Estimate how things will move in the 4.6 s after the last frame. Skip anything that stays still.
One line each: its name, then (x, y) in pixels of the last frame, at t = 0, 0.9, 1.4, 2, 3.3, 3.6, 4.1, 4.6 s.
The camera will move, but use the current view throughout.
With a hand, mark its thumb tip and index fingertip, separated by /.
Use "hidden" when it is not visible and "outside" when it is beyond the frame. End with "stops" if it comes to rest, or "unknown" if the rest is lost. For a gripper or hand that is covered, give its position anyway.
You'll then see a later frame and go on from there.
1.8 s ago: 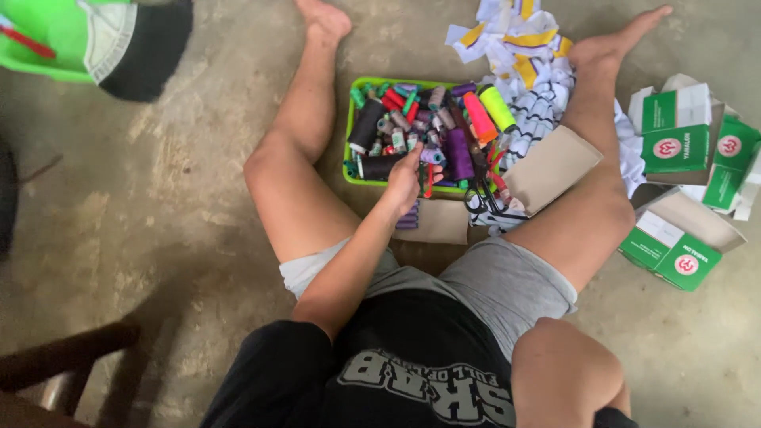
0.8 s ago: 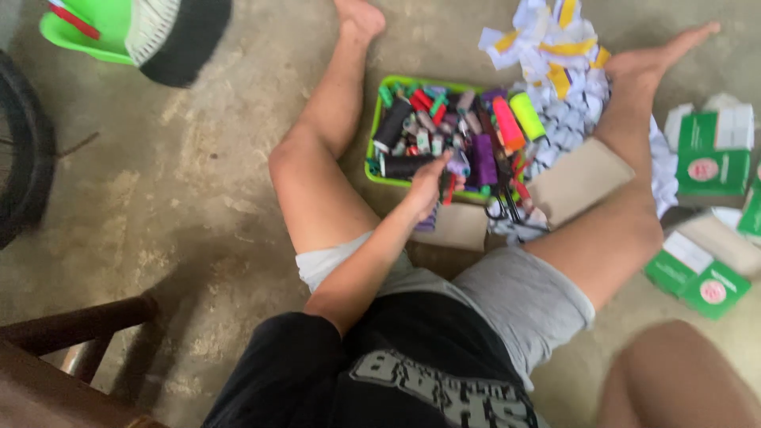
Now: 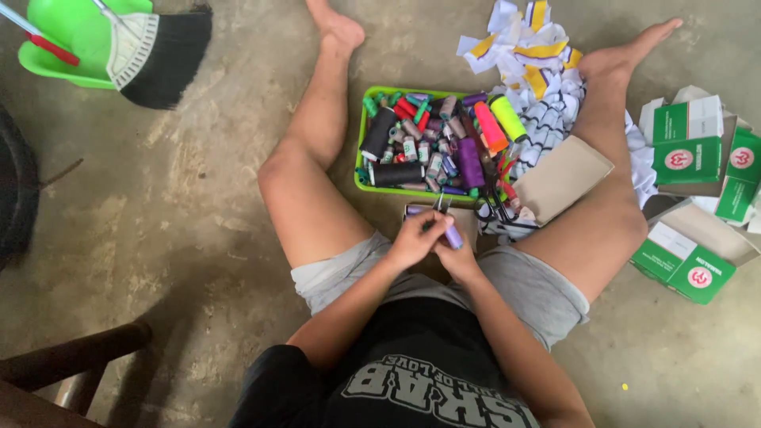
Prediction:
lavender thread spool: (452, 234) (450, 202) (463, 170) (461, 184) (460, 193) (458, 196) (454, 192) (449, 202)
small thread snips: (436, 212) (482, 207) (510, 181) (511, 200) (511, 209) (509, 209) (508, 208) (497, 219)
left hand: (450, 219)/(448, 223) (434, 209)/(432, 185) (437, 218)/(438, 206) (449, 196)/(448, 173) (423, 177)/(427, 131) (437, 198)/(457, 177) (458, 204)/(466, 181) (457, 205)/(460, 208)
right hand: (425, 236)/(430, 228) (456, 206)/(455, 197) (462, 184)/(483, 162) (479, 195)/(489, 172) (476, 206)/(482, 190) (475, 205)/(478, 191) (472, 202)/(477, 186) (460, 212)/(466, 199)

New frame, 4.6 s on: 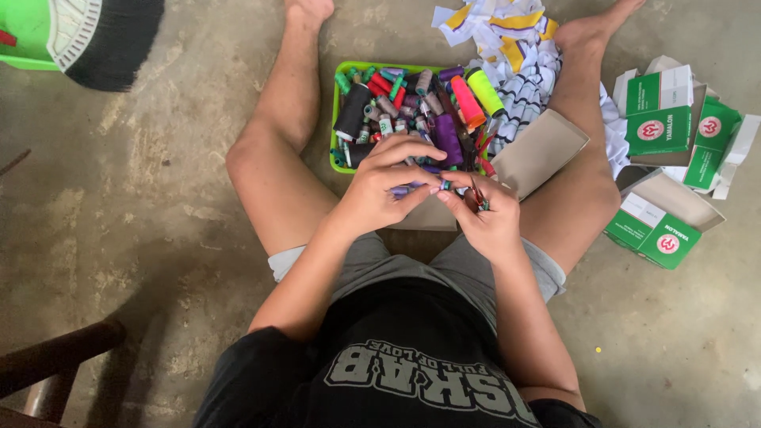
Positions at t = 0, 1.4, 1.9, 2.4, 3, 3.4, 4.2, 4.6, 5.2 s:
small thread snips: (478, 196) (478, 208) (479, 206) (474, 206) (465, 213) (474, 208) (459, 220) stops
left hand: (436, 183)/(439, 186) (435, 190)/(437, 192) (383, 146)/(396, 159) (420, 193)/(424, 166) (430, 182)/(436, 180) (427, 186)/(422, 183) (427, 191)/(426, 169) stops
right hand: (440, 191)/(446, 176) (444, 194)/(447, 181) (451, 194)/(453, 180) (449, 188)/(446, 182) (441, 193)/(437, 185) (455, 185)/(452, 177) (449, 192)/(435, 191) (445, 194)/(440, 192) (443, 194)/(436, 192)

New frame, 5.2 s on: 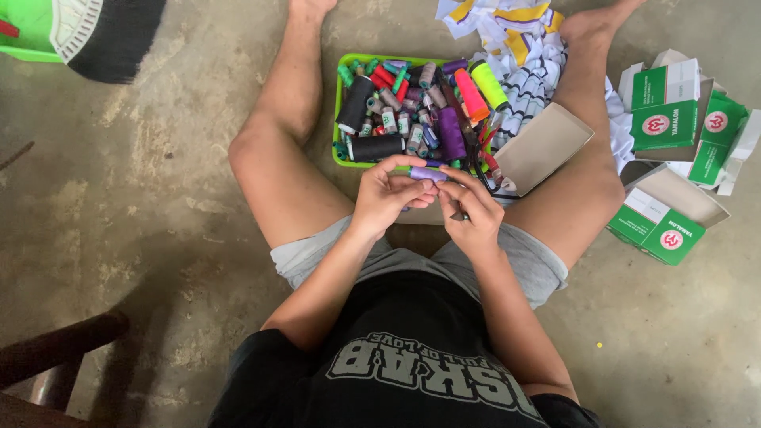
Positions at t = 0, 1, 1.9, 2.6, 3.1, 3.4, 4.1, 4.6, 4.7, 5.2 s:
lavender thread spool: (428, 175) (417, 164) (420, 167) (420, 167) (425, 170) (428, 163) (424, 166) (427, 169) (431, 170) (406, 209)
small thread snips: (460, 212) (450, 189) (451, 189) (445, 189) (464, 182) (464, 180) (456, 183) (457, 181) (459, 180) (423, 201)
left hand: (429, 184)/(427, 163) (419, 176)/(414, 155) (421, 179)/(419, 157) (421, 179)/(419, 158) (424, 185)/(425, 161) (401, 166)/(399, 143) (434, 174)/(434, 156) (422, 190)/(424, 151) (405, 180)/(404, 150) (395, 208)/(391, 184)
right hand: (444, 186)/(437, 184) (439, 192)/(451, 169) (442, 189)/(450, 166) (441, 192)/(445, 178) (443, 179)/(445, 169) (444, 174)/(445, 164) (440, 179)/(442, 170) (444, 176)/(444, 169) (444, 177)/(442, 174) (413, 206)/(416, 212)

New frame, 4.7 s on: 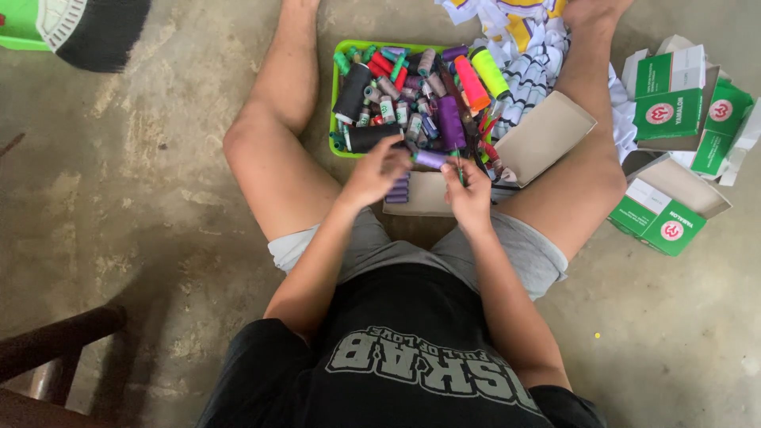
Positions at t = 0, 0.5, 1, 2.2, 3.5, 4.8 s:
lavender thread spool: (432, 159) (406, 199) (403, 209) stops
small thread snips: (460, 170) (424, 190) (416, 203) (427, 182) (437, 183) (433, 185)
large black thread cone: (372, 138) (372, 138) (372, 138) (372, 138) (383, 133) (411, 101)
left hand: (405, 169)/(405, 138) (395, 198)/(391, 173) (389, 206)/(386, 168) (390, 190)/(391, 167) (382, 148)/(384, 122) (408, 116)/(400, 88)
right hand: (445, 167)/(443, 163) (414, 196)/(417, 202) (407, 210)/(413, 211) (423, 188)/(424, 196) stops

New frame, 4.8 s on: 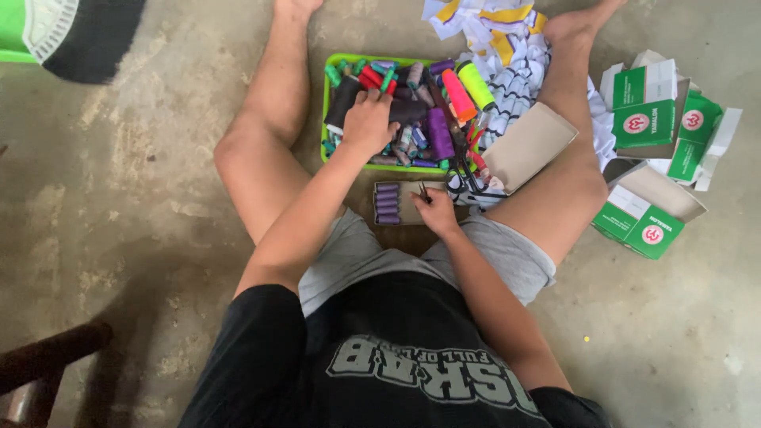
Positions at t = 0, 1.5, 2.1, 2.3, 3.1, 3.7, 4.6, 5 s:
small thread snips: (423, 194) (420, 196) (423, 197) (437, 185) (473, 205) (473, 209) (473, 213) (466, 203)
lavender thread spool: (383, 67) (387, 64) (388, 63) (395, 99) (418, 183) (413, 194) (420, 192) (421, 191)
left hand: (397, 126)/(389, 99) (382, 67)/(382, 60) (383, 75)/(385, 56) (386, 115)/(390, 94) (412, 199)/(410, 157) (422, 197)/(431, 185) (413, 183)/(422, 180) (414, 186)/(419, 184)
right hand: (412, 194)/(419, 206) (407, 194)/(415, 207) (407, 194)/(416, 205) (420, 181)/(420, 195) (435, 197)/(442, 179) (430, 201)/(436, 189) (433, 201)/(438, 190) (439, 193)/(437, 186)

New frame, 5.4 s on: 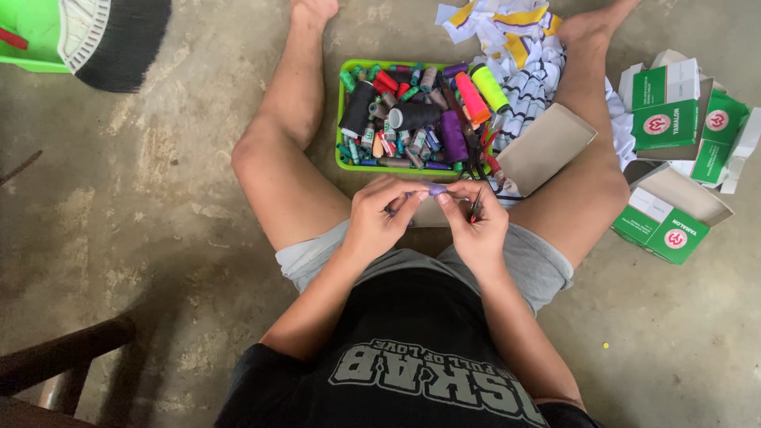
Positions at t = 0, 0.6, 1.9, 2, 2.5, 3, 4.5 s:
small thread snips: (474, 208) (471, 216) (468, 222) (467, 223) (472, 218) (475, 211) (451, 206)

